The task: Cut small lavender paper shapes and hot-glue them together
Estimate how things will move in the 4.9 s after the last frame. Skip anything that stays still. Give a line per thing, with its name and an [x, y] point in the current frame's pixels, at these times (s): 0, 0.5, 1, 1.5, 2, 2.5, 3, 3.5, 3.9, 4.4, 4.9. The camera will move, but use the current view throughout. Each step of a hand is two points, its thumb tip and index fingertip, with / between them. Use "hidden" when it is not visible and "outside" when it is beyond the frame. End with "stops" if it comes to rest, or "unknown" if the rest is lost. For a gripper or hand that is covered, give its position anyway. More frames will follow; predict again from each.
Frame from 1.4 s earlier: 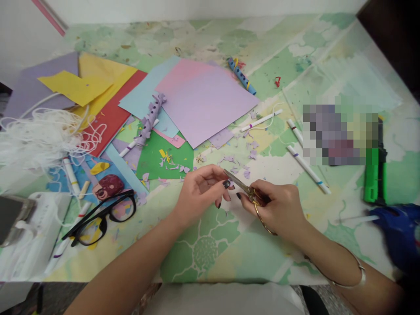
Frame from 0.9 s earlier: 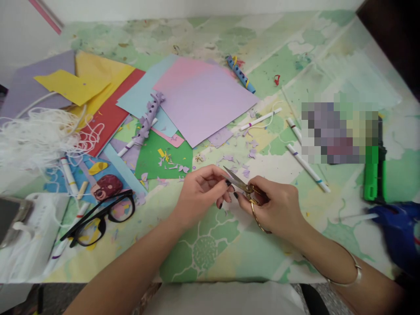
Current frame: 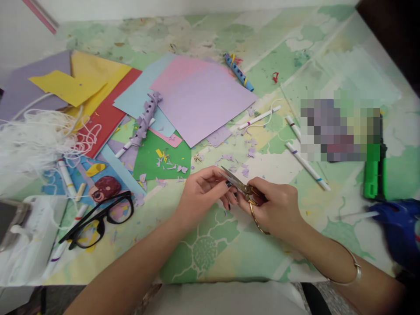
gold-handled scissors: [249, 192] [250, 193] [250, 194] [270, 173] [276, 167] [288, 172] stops
small lavender paper cutout: [231, 186] [230, 186] [230, 187] [228, 179] [224, 173] [228, 182] [231, 176] [235, 179] stops
left hand: [234, 182]/[232, 185] [230, 184]/[231, 186] [227, 189]/[231, 187] [228, 180]/[229, 181] [224, 173]/[226, 172] [231, 178]/[228, 177] [231, 177]/[230, 176] [232, 182]/[236, 179] [230, 183]/[238, 181] [230, 184]/[237, 180] [234, 186]/[238, 182]
right hand: [240, 191]/[251, 199] [241, 192]/[254, 202] [244, 193]/[258, 204] [261, 177]/[271, 179] [278, 177]/[284, 181] [232, 188]/[232, 194] [234, 182]/[237, 184] stops

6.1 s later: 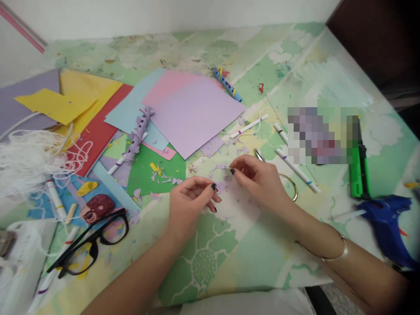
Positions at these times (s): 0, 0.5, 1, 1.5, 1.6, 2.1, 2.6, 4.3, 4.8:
small lavender paper cutout: [217, 186] [212, 183] [226, 196] [232, 207] [233, 207] [234, 209] [232, 206] stops
small lavender paper cutout: hidden [221, 168] [230, 198] [235, 207] [235, 207] [237, 209] [236, 205] [236, 210] [234, 209]
left hand: [217, 186]/[215, 187] [212, 182]/[209, 183] [227, 201]/[227, 201] [232, 210]/[232, 210] [233, 210]/[232, 211] [231, 210]/[230, 211] [226, 208]/[227, 208] [229, 209]/[228, 209] [234, 207]/[230, 208]
right hand: [236, 174]/[231, 171] [229, 167]/[226, 168] [233, 199]/[236, 201] [236, 209]/[238, 210] [237, 209]/[240, 210] [239, 210]/[243, 208] [246, 206]/[242, 205] unknown

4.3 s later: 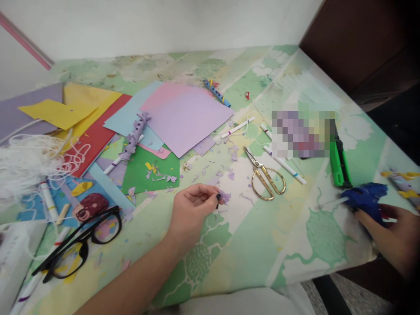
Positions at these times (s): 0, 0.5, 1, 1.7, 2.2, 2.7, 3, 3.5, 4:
small lavender paper cutout: [222, 197] [220, 194] [208, 181] stops
left hand: [220, 198]/[218, 198] [223, 194]/[220, 195] [209, 181]/[206, 181] stops

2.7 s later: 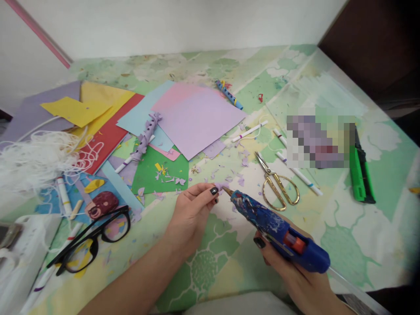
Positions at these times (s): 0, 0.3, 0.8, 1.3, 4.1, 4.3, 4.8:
blue hot glue gun: [279, 230] [279, 230] [277, 229] [277, 230] [375, 227] stops
left hand: [221, 188]/[216, 189] [220, 188]/[216, 189] [220, 188]/[216, 190] [220, 188]/[216, 190] [220, 190]/[213, 190] [217, 192]/[213, 191] [219, 197]/[220, 199]

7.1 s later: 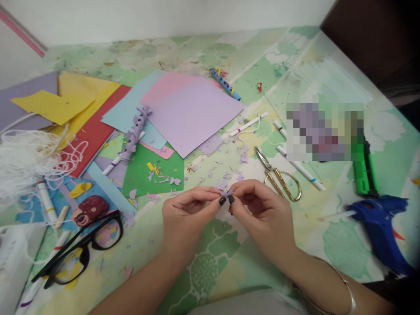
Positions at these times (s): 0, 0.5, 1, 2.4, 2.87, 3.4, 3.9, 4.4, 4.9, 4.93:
small lavender paper cutout: hidden hidden hidden [227, 191] [228, 194] [232, 200] [231, 202] [231, 198] hidden hidden
left hand: [221, 199]/[219, 199] [224, 200]/[216, 200] [222, 198]/[212, 199] [219, 195]/[213, 192] [220, 195]/[212, 191] [225, 198]/[215, 194] [226, 198]/[223, 190] [225, 197]/[224, 190] [226, 199]/[227, 193] [226, 199]/[227, 193]
right hand: [232, 200]/[233, 202] [232, 200]/[233, 204] [231, 201]/[232, 205] [232, 197]/[237, 193] stops

